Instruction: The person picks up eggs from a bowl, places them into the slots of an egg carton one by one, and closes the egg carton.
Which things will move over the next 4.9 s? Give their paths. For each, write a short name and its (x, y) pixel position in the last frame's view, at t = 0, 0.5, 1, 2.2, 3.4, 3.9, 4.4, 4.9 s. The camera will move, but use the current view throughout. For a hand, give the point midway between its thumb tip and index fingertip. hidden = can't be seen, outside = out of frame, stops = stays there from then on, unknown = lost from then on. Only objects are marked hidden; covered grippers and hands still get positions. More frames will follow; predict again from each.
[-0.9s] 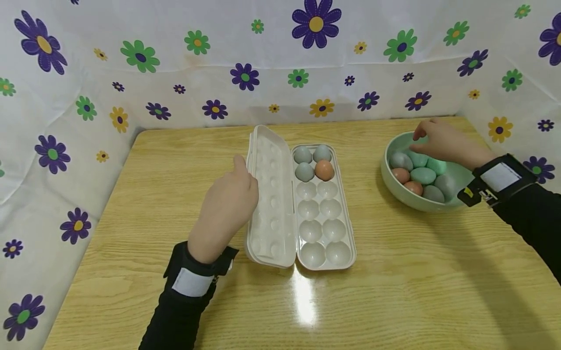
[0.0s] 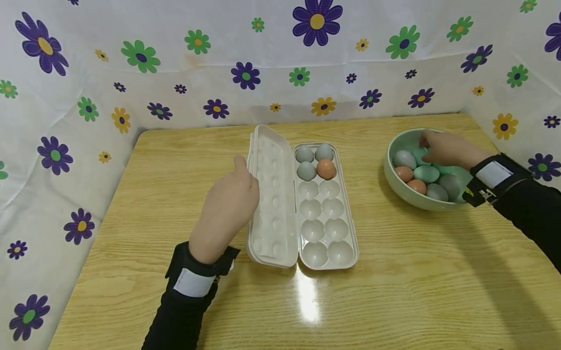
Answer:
mint green egg: (421, 156) (421, 156) (423, 156) (369, 136) (306, 187) stops
right hand: (402, 153) (401, 157) (402, 160) (351, 142) (293, 188) stops

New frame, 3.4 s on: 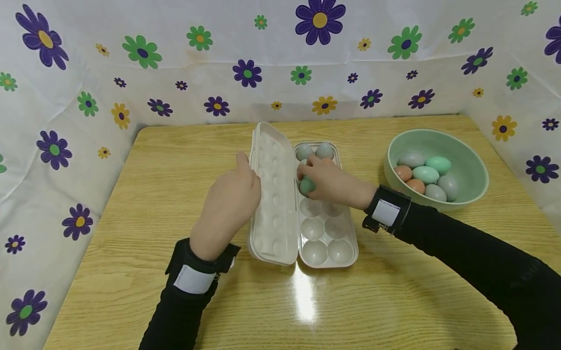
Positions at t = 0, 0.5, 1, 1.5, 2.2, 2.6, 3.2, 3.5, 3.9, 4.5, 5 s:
mint green egg: (426, 174) (426, 174) (426, 174) (426, 174) (426, 174) (426, 174) (423, 172) (423, 172) (429, 161) (405, 140) (349, 159)
right hand: (293, 187) (293, 190) (292, 190) (293, 191) (328, 158) (389, 155) (401, 173) (402, 172) (406, 163) (381, 144) (331, 162)

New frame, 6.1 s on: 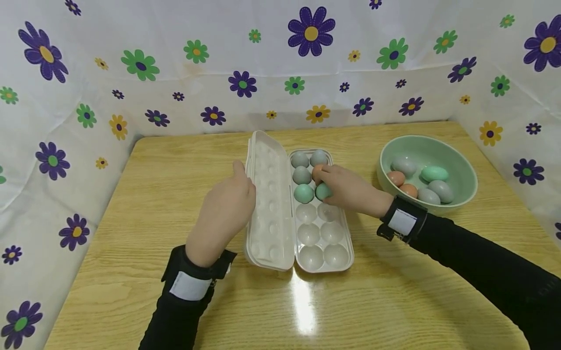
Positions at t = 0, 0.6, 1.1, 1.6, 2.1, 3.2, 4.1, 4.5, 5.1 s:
brown egg: (396, 178) (396, 178) (396, 178) (396, 178) (396, 178) (395, 175) (389, 153) (347, 169) (305, 208)
right hand: (310, 192) (310, 194) (310, 194) (316, 184) (363, 160) (373, 176) (368, 154) (329, 170) (291, 209)

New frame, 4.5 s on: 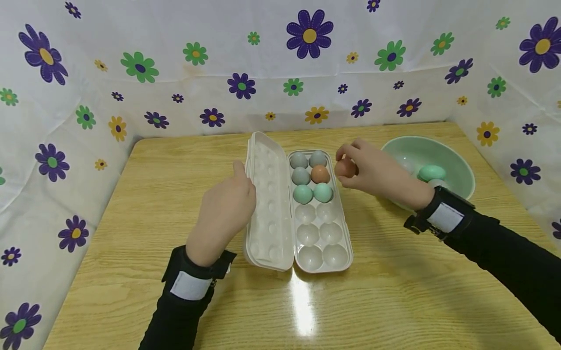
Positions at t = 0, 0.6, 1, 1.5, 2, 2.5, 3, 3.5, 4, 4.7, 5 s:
brown egg: (345, 169) (304, 208) (303, 211) (303, 212) (304, 211) (307, 215) stops
brown egg: (409, 192) (409, 192) (409, 192) (409, 192) (409, 192) (409, 192) (409, 192) (409, 192) (408, 188) (406, 174) (394, 158)
right hand: (328, 171) (290, 209) (289, 213) (290, 214) (290, 214) (309, 196) (362, 174) (383, 178) (385, 186) (383, 176) (371, 161)

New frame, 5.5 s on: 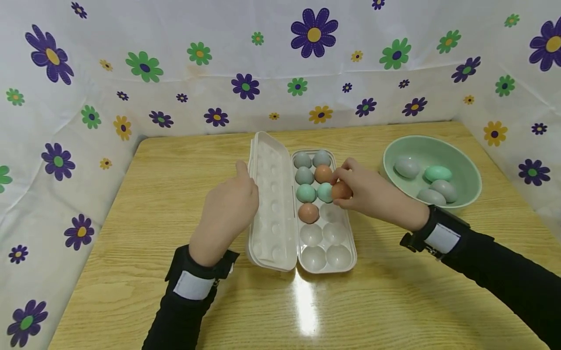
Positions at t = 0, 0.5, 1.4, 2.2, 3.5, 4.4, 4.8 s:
brown egg: (341, 192) (329, 210) stops
right hand: (322, 193) (312, 210) (313, 211) (313, 210) (400, 161) (412, 172) (412, 173)

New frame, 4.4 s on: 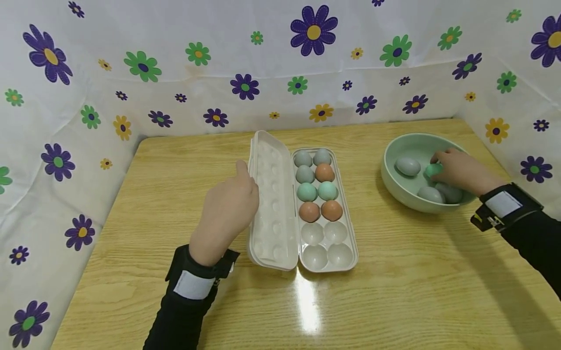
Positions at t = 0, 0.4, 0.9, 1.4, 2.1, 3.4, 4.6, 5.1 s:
bright mint green egg: (433, 170) (433, 169) (435, 161) (425, 155) (390, 165) (335, 230) stops
right hand: (413, 170) (413, 171) (410, 164) (400, 158) (367, 169) (320, 228) (319, 229) (334, 199)

